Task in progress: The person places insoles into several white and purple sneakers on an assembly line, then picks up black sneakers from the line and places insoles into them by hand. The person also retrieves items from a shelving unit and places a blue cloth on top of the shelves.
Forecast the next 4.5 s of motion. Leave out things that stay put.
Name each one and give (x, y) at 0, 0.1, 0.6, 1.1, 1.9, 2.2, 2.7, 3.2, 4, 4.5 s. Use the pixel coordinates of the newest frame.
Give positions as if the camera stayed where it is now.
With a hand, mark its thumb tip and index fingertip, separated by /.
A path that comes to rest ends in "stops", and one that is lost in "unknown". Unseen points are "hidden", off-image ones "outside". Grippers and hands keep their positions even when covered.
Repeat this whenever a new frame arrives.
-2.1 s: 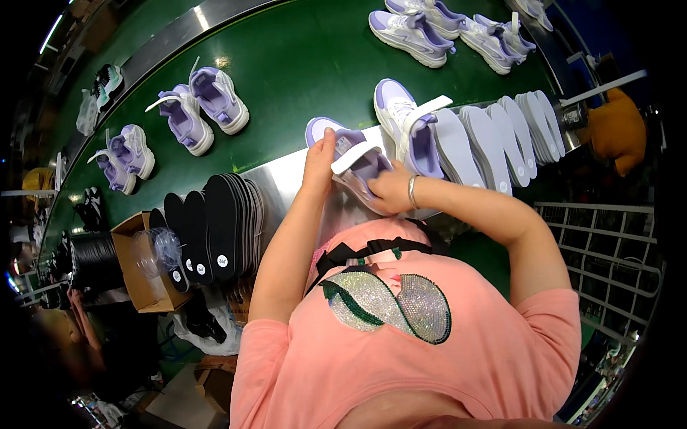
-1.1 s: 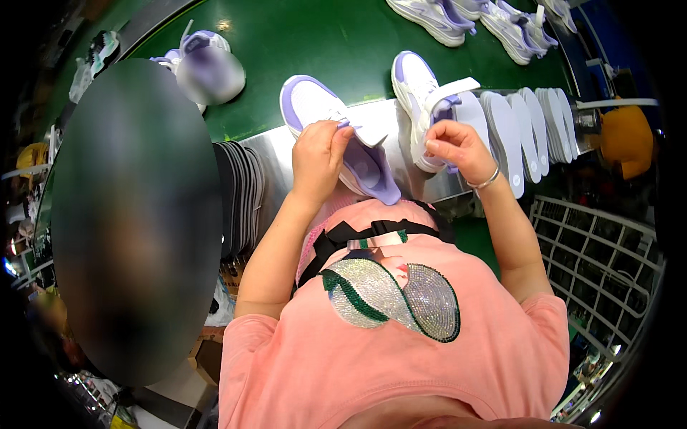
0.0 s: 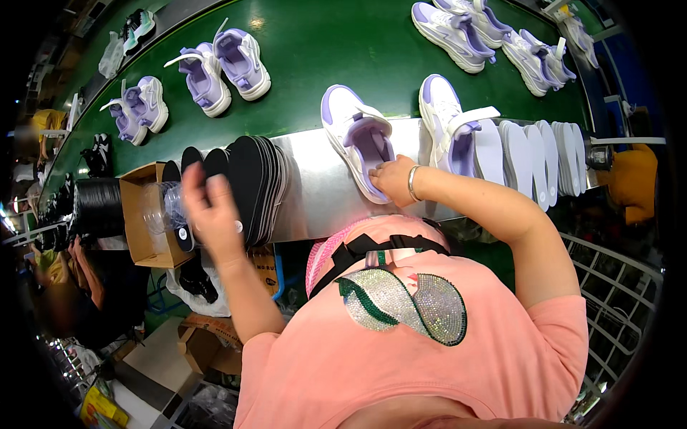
white and purple sneaker: (360, 142) (358, 142) (352, 143) (339, 138) stops
white and purple sneaker: (445, 123) (445, 123) (445, 123) (449, 131) (429, 150) (424, 146) (420, 146) (421, 146) (421, 146) (427, 153)
light gray insole: hidden hidden hidden (508, 166) (455, 185) (444, 160) (448, 161) (432, 159) (439, 163) (442, 172)
left hand: (213, 182)/(195, 169) (291, 164)/(271, 144) (330, 144)/(324, 132) (460, 144)/(452, 107) (439, 137)/(429, 132) (431, 132)/(423, 127) (426, 130)/(417, 124) (429, 133)/(421, 128) (427, 132)/(419, 129) (421, 121)/(428, 133)
right hand: (393, 198)/(374, 182) (396, 199)/(384, 189) (397, 204)/(395, 176) (511, 186)/(524, 180) (461, 191)/(461, 192) (450, 181)/(453, 177) (466, 191)/(469, 182) (445, 177)/(443, 174) (457, 199)/(453, 192) (439, 141)/(431, 129)

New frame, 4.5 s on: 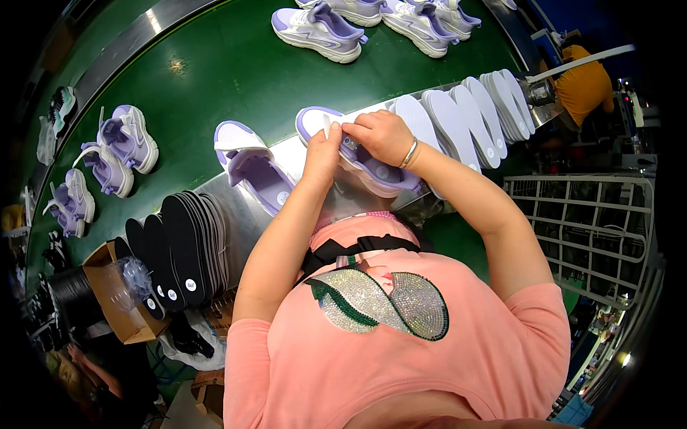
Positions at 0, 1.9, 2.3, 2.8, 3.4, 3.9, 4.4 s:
white and purple sneaker: (253, 167) (251, 140) (178, 95) (181, 107) stops
white and purple sneaker: (354, 152) (306, 146) (225, 89) stops
white and purple sneaker: (317, 34) (317, 34) (317, 34) (306, 32) (302, 110) (330, 143) (338, 142)
white and purple sneaker: (343, 6) (343, 6) (343, 6) (323, 4) (340, 78) (382, 116) (382, 116)
light gray insole: (375, 167) (314, 162) (225, 94) stops
left hand: (335, 124)/(347, 133) (288, 155)/(262, 121) (222, 109)/(197, 97) (309, 160)/(296, 148) (322, 119)/(297, 105) (309, 117)/(310, 123) (303, 123)/(304, 123)
right hand: (359, 138)/(347, 129) (349, 173)/(345, 161) (349, 85)/(348, 66) (363, 39)/(359, 28) (352, 149)/(357, 137) (437, 149)/(442, 138) (477, 125)/(481, 116)

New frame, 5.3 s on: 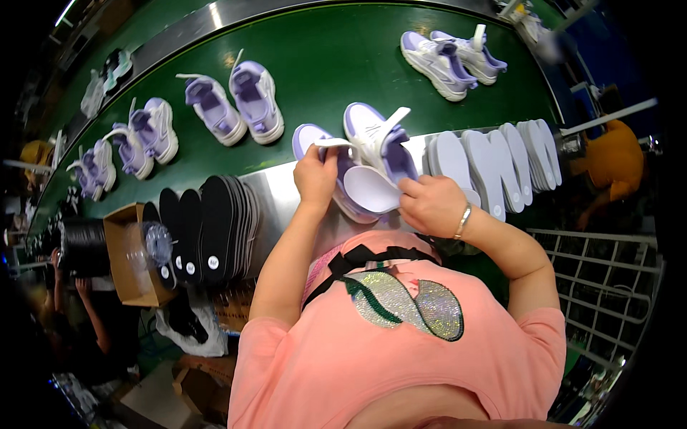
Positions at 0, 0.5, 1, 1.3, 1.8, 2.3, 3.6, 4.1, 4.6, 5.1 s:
white and purple sneaker: (335, 174) (331, 178) (333, 178) (336, 178) (341, 177) (348, 177) (365, 154) stops
white and purple sneaker: (380, 145) (380, 145) (380, 145) (380, 145) (380, 145) (380, 145) (410, 149) (410, 152) stops
light gray insole: (376, 191) (346, 184) (351, 186) (354, 186) (359, 185) (364, 184) hidden (357, 175) stops
light gray insole: hidden hidden hidden hidden hidden hidden (517, 153) (538, 140) (425, 177) (418, 168)
left hand: (334, 146)/(326, 151) (328, 150)/(317, 149) (338, 173)/(322, 148) (340, 177)/(322, 148) (344, 175)/(328, 147) (343, 165)/(335, 150) (411, 152)/(396, 125) (408, 130)/(399, 127) (415, 144)/(403, 145) (414, 144)/(404, 144)
right hand: (410, 211)/(410, 203) (360, 201)/(362, 195) (366, 205)/(364, 198) (355, 199)/(355, 194) (362, 200)/(361, 193) (381, 214)/(380, 205) (519, 167)/(526, 163) (534, 156)/(536, 156) (429, 185)/(434, 182) (428, 184)/(433, 181)

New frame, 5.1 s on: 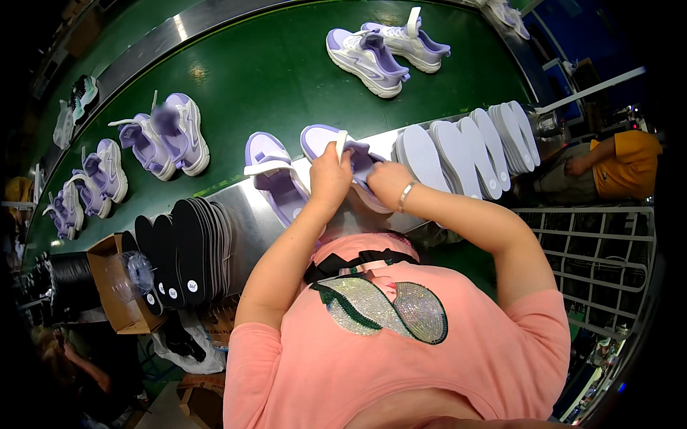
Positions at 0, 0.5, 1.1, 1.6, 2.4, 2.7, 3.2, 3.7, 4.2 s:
white and purple sneaker: (277, 179) (277, 179) (277, 179) (277, 179) (285, 160) (224, 120) (209, 123) stops
white and purple sneaker: (346, 164) (350, 166) (355, 165) (359, 165) (328, 158) (268, 112) (242, 106) stops
white and purple sneaker: (366, 62) (366, 62) (366, 62) (366, 62) (366, 62) (366, 62) (365, 62) (364, 63) (328, 159)
white and purple sneaker: (408, 46) (408, 46) (408, 46) (408, 46) (408, 46) (408, 46) (407, 46) (401, 68) (384, 153)
light gray insole: (364, 174) (368, 174) (373, 175) (377, 176) (336, 175) (272, 129) (245, 111) stops
left hand: (350, 151)/(340, 152) (353, 150)/(344, 149) (356, 147)/(347, 149) (358, 149)/(349, 149) (332, 177)/(301, 146) (259, 118)/(226, 94) (316, 185)/(306, 168) (311, 171)/(300, 159) (324, 165)/(300, 147)
right hand: (373, 191)/(380, 187) (375, 189)/(372, 183) (401, 207)/(396, 196) (401, 203)/(388, 186) (347, 215)/(346, 203) (366, 119)/(361, 103) (395, 78)/(397, 70) (368, 87)/(374, 79) (354, 201)/(354, 188)

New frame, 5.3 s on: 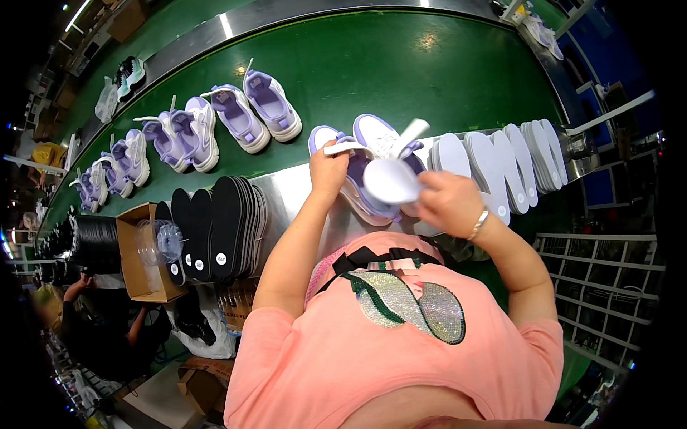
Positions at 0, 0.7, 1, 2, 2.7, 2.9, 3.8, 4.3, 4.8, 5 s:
white and purple sneaker: (349, 177) (352, 180) (351, 174) (355, 179) (358, 183) (359, 184) (361, 165) (353, 161) (362, 169) (337, 172)
light gray insole: (399, 184) (380, 190) (372, 177) hidden (372, 203) (377, 199) (376, 185) (375, 178) (378, 184) (348, 191)
left hand: (348, 145)/(347, 148) (352, 154)/(346, 155) (362, 174)/(356, 148) (358, 175)/(350, 153) (346, 190)/(339, 167) (358, 183)/(351, 163) (366, 188)/(368, 168) (359, 168)/(353, 146) (358, 169)/(354, 149) (331, 162)/(331, 150)
right hand: (427, 203)/(434, 200) (402, 212)/(407, 200) (382, 202)/(383, 199) (374, 199)/(369, 195) (407, 186)/(396, 169) (400, 221)/(383, 202) (430, 182)/(421, 171) (392, 216)/(382, 199) (390, 221)/(390, 212) (396, 202)/(390, 184)

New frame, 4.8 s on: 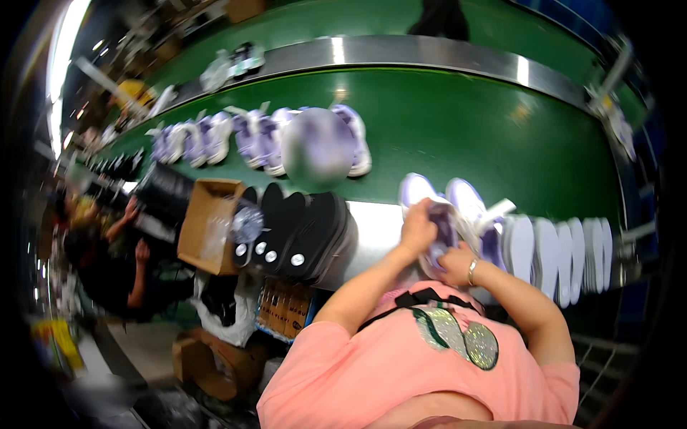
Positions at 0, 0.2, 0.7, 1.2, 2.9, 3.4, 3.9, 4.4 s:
white and purple sneaker: (429, 223) (403, 220) (416, 211) stops
white and purple sneaker: (476, 220) (476, 220) (476, 220) (472, 229) (467, 217) (465, 226) (458, 224) (463, 233)
light gray insole: (440, 241) (409, 240) (422, 222) stops
light gray insole: hidden hidden (549, 261) (554, 253) hidden hidden (468, 237) (472, 246)
left hand: (426, 221)/(428, 202) (404, 208)/(406, 197) (412, 201)/(408, 178) (475, 221)/(472, 208) (468, 208)/(461, 208) (466, 207)/(459, 207) (469, 205)/(465, 203) (470, 214)/(461, 217)
right hand: (439, 278)/(441, 270) (453, 262)/(452, 245) (511, 257)/(518, 250) (542, 255)/(549, 257) (456, 227)/(455, 218) (461, 246)/(450, 231) (478, 271)/(475, 266) (473, 263)/(472, 254)

